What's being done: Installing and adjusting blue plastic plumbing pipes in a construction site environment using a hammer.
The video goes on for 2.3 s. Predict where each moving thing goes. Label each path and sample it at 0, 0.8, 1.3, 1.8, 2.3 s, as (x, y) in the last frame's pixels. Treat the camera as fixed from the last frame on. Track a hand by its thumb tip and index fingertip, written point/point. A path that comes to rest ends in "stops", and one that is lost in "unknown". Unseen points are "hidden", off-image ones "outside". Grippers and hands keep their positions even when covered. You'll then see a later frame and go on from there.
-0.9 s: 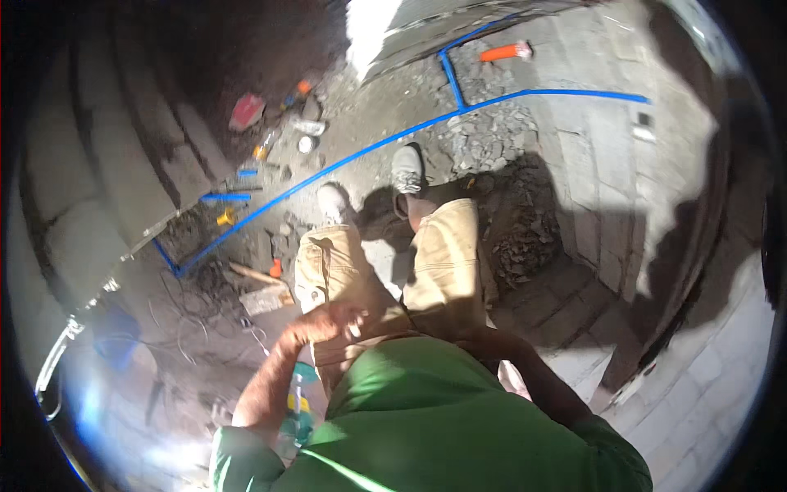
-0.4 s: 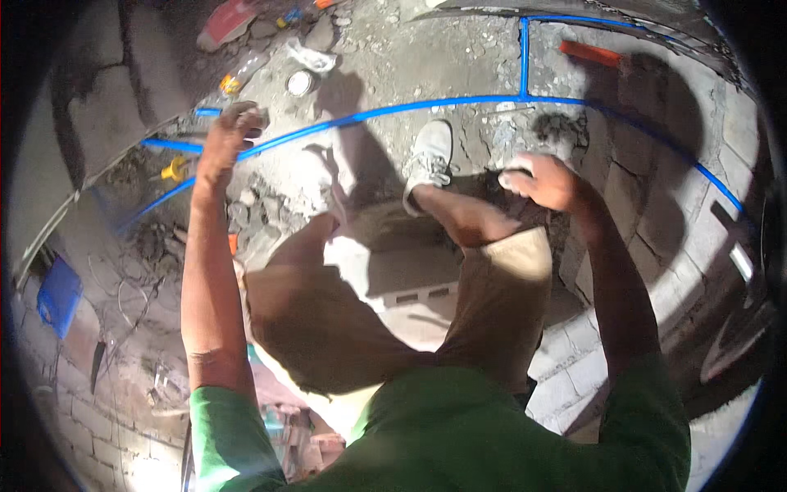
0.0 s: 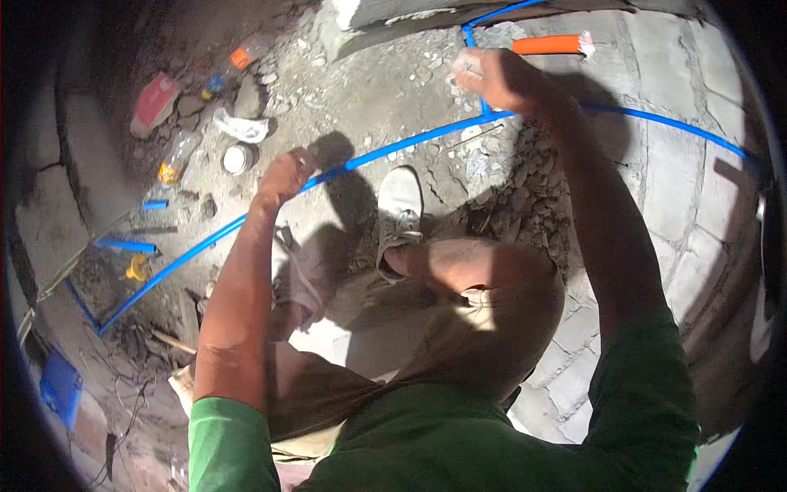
left hand: (311, 164)/(307, 156) (187, 166)/(187, 148) (238, 347)/(212, 291) (129, 217)/(124, 160) (109, 290)/(91, 235)
right hand: (459, 82)/(463, 70) (512, 285)/(513, 280) (465, 291)/(463, 291) (461, 275)/(460, 276) (460, 275)/(457, 277)

